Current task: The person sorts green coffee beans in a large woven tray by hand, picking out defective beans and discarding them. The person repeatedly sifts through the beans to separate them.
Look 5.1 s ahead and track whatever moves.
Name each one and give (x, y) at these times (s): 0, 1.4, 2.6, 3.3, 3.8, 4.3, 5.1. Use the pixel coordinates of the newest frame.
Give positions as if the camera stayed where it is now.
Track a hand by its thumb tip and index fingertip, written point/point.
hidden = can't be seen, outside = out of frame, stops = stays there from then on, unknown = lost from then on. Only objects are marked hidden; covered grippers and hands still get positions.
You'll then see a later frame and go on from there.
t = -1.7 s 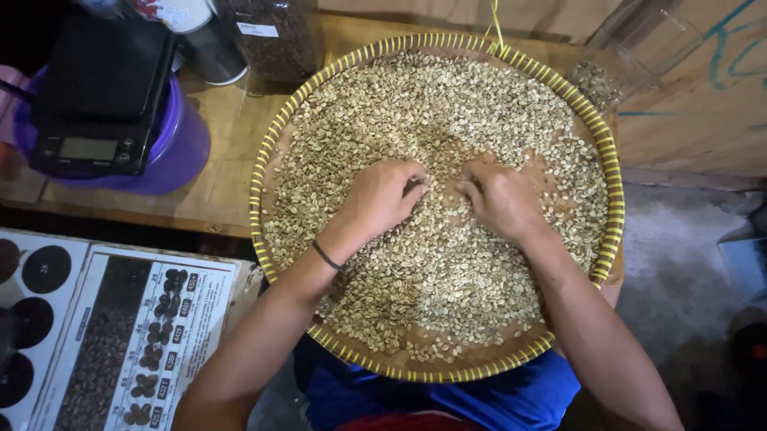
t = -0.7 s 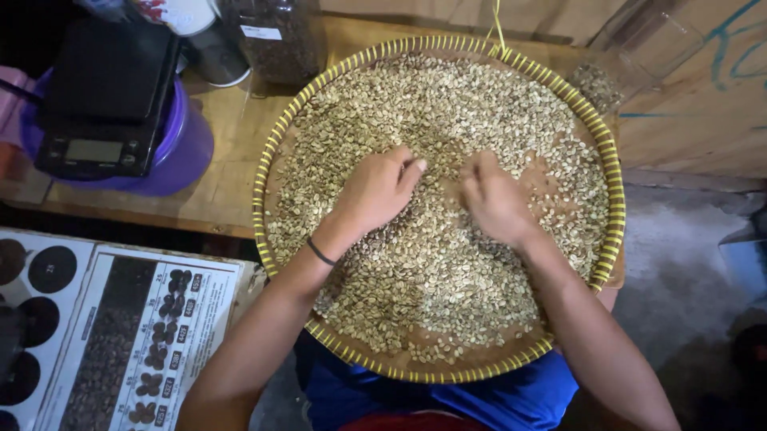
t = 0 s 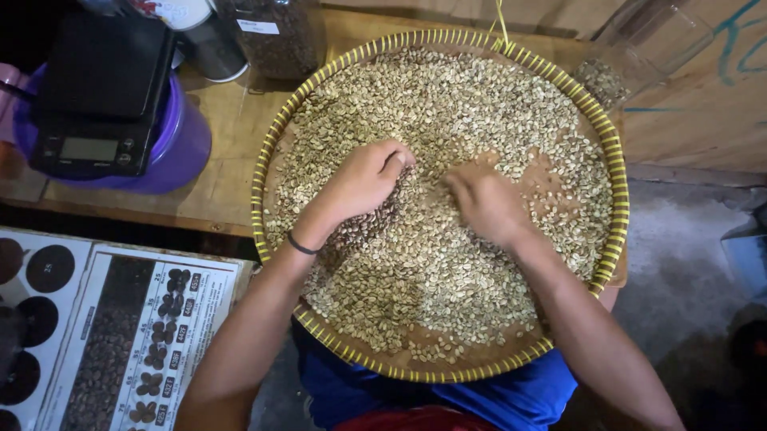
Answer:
handful of defective coffee beans: hidden hidden hidden (445, 194) (477, 187) (514, 189) (657, 19)
left hand: (402, 157)/(413, 168) (432, 213)/(435, 206) (423, 176)/(419, 177) (438, 156)/(463, 171) (477, 150)/(503, 153) (558, 212)/(558, 143) (480, 210)/(457, 155)
right hand: (447, 189)/(445, 195) (454, 202)/(467, 196) (437, 204)/(432, 196) (462, 170)/(457, 163) (499, 147)/(471, 153) (488, 175)/(473, 203) (655, 29)/(627, 28)

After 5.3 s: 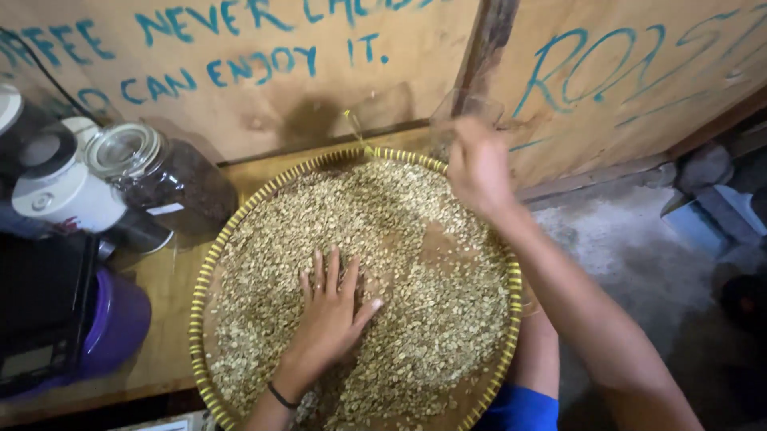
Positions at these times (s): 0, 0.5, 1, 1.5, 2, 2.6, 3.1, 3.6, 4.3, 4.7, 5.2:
left hand: (378, 296)/(355, 255) (334, 291)/(301, 256) (316, 278)/(299, 250) (319, 252)/(324, 231) (344, 241)/(344, 237) (329, 235)/(324, 234) (334, 258)/(338, 252) (347, 270)/(350, 268) (354, 270)/(356, 266) (344, 262)/(347, 260) (325, 235)/(349, 244)
right hand: (465, 146)/(449, 138) (348, 258)/(351, 213) (345, 350)/(330, 301) (395, 258)/(385, 253) (365, 250)/(369, 245) (358, 241)/(354, 232) (356, 244)/(358, 239) (365, 252)/(363, 248) (363, 270)/(361, 266) (361, 270)/(354, 268) (343, 263)/(331, 252)

